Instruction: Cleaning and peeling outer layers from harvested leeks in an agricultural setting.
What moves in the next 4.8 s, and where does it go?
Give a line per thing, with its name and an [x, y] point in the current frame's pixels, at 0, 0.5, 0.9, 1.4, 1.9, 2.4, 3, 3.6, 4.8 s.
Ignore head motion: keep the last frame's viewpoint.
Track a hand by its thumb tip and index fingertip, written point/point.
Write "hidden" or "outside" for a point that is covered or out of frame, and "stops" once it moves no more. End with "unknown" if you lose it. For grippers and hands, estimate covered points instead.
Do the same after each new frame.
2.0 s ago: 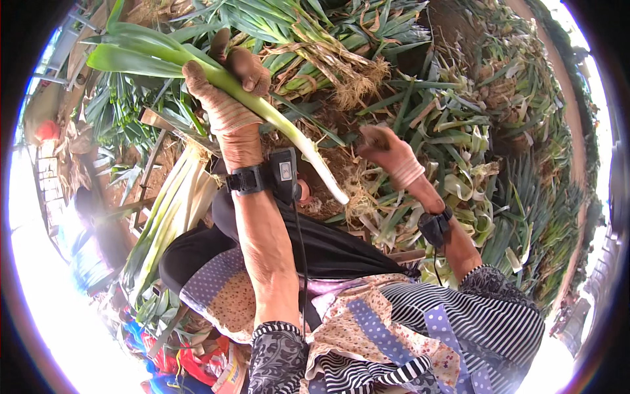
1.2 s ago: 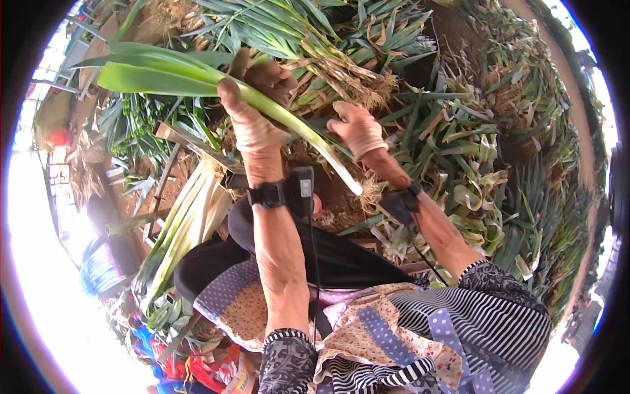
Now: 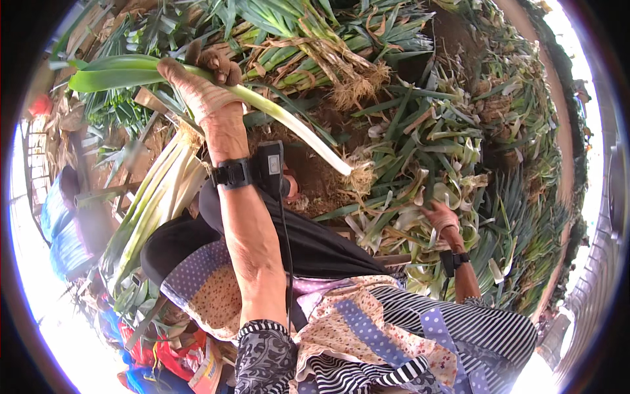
leek with a slender white stem: [215, 82] [236, 66] [253, 50] [240, 54] [263, 62] [269, 66] [250, 64] [247, 64] [237, 78]
left hand: [150, 67]/[208, 39] [209, 37]/[235, 41] [237, 39]/[288, 28] [216, 35]/[240, 28] [234, 29]/[259, 27] [242, 32]/[266, 28] [228, 36]/[239, 41] [201, 42]/[251, 42] [163, 78]/[228, 35]
right hand: [422, 211]/[429, 204] [339, 167]/[347, 149] [376, 137]/[367, 139] [335, 114]/[334, 99] [310, 123]/[308, 95] [312, 117]/[310, 76] [395, 162]/[385, 134] [386, 128]/[397, 109] [420, 171]/[432, 156]

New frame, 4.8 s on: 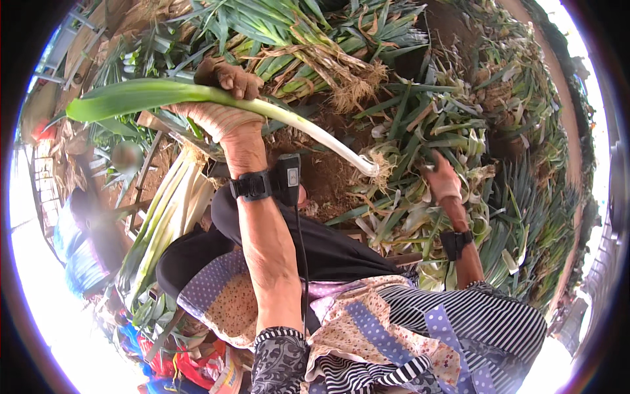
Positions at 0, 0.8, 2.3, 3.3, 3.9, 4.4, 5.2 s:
leek with a slender white stem: [228, 98] [219, 98] [218, 103] [238, 94] [226, 85] [129, 213] hidden
left hand: [157, 106]/[214, 57] [167, 89]/[212, 69] [146, 97]/[206, 72] [204, 75]/[237, 75] [203, 66]/[236, 69] [108, 215]/[126, 182] [315, 389]/[320, 392]
right hand: [423, 167]/[434, 151] [313, 118]/[318, 100] [408, 213]/[417, 208] [406, 223]/[400, 219] [385, 181]/[396, 131] [407, 154]/[413, 147] [393, 151]/[385, 143]

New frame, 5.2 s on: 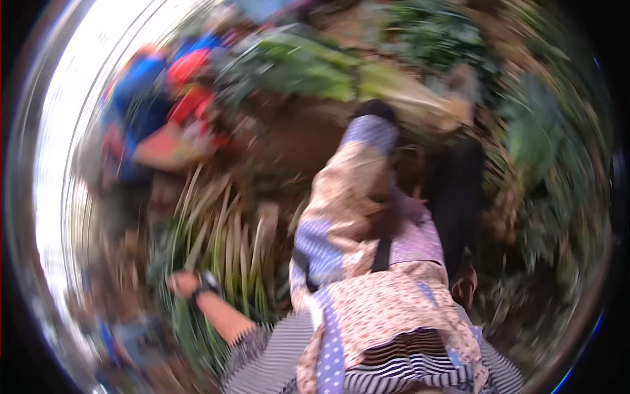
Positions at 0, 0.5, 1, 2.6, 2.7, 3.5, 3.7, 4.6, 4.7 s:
leek with a broad fan of leaves: hidden hidden hidden [533, 225] [530, 230] [521, 177] [528, 174] stops
left hand: [172, 275]/[167, 281] [374, 53]/[380, 59] [509, 149]/[508, 160] [523, 186]/[517, 183] [520, 143]/[508, 148] [535, 156]/[532, 170] [540, 161]/[531, 161] [542, 170]/[537, 175] [539, 175]/[535, 176]
right hand: [461, 265]/[463, 257] [460, 259]/[461, 257] [500, 220]/[505, 219] [501, 253]/[505, 254] [498, 262]/[502, 264] [489, 237]/[502, 237] [503, 210]/[516, 213] [491, 286]/[493, 292] [503, 252]/[515, 255]

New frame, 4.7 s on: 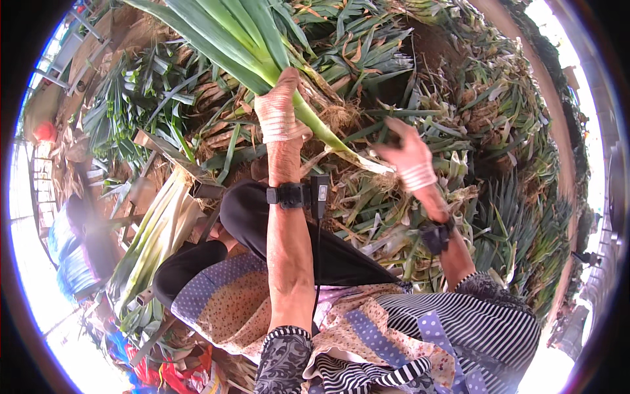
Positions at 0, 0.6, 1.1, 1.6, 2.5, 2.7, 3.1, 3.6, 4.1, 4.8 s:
leek with a broad fan of leaves: [283, 87] [269, 94] [247, 94] [238, 101] [234, 107] [230, 110] [239, 113] [258, 115] [243, 117] [273, 125]
left hand: [290, 68]/[290, 72] [277, 76]/[263, 75] [247, 71]/[249, 78] [223, 76]/[233, 84] [215, 74]/[225, 78] [213, 81]/[220, 89] [232, 82]/[234, 92] [249, 94]/[255, 105] [230, 89]/[235, 98] [263, 103]/[266, 111]
right hand: [377, 149]/[393, 122] [353, 203]/[349, 202] [368, 185]/[376, 167] [389, 199]/[380, 190] [361, 189]/[374, 167] [363, 182]/[373, 166] [360, 210]/[376, 202] [405, 240]/[410, 230] [372, 199]/[387, 175] [393, 237]/[393, 230]

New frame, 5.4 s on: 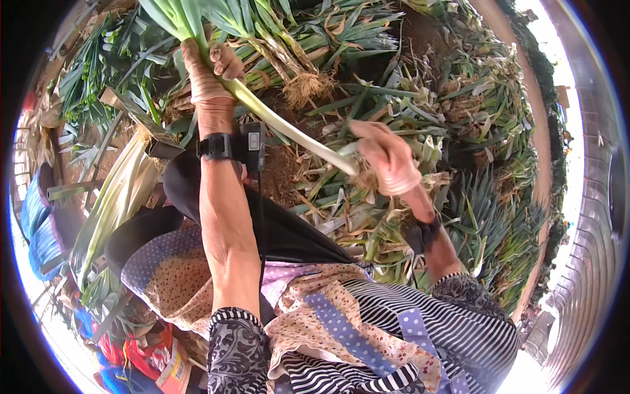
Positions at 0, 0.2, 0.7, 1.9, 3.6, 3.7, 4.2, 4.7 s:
leek with a broad fan of leaves: [213, 61] [208, 62] [197, 67] [159, 386] hidden hidden hidden hidden
left hand: [183, 42]/[212, 26] [174, 42]/[207, 17] [162, 53]/[190, 40] [136, 371]/[132, 364] [229, 55]/[241, 58] [222, 56]/[233, 60] [248, 52]/[251, 59] [316, 55]/[327, 67]
right hand: [363, 153]/[360, 138] [333, 185]/[327, 171] [443, 203]/[453, 196] [372, 175]/[380, 165] [324, 77]/[328, 81] [304, 85]/[309, 84] [351, 129]/[359, 127] [385, 201]/[396, 191]

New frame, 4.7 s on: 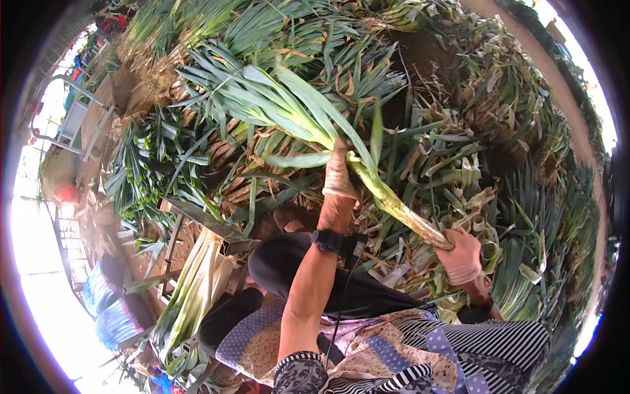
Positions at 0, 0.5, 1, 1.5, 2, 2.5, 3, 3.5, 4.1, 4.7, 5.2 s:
thick leek with loose outer leaves: [340, 150] [245, 208] [250, 160] [243, 197] [281, 182] [259, 174] [278, 175] [258, 164] [275, 165] [267, 163] [264, 175]
left hand: [342, 139]/[354, 144] [256, 143]/[290, 122] [366, 164]/[369, 166] [240, 151]/[274, 137] [241, 164]/[271, 147] [203, 176]/[234, 158] [259, 153]/[266, 145] [227, 159]/[239, 150] [240, 158]/[260, 145] [234, 159]/[250, 150] [211, 174]/[246, 166]
right hand: [437, 246]/[444, 235] [401, 232]/[408, 218] [381, 209]/[387, 195] [400, 231]/[402, 217] [313, 183]/[310, 171] [447, 225]/[456, 221] [310, 197]/[308, 170] [413, 252]/[412, 248] [308, 182]/[293, 184] [345, 194]/[335, 186] [372, 216]/[372, 214]

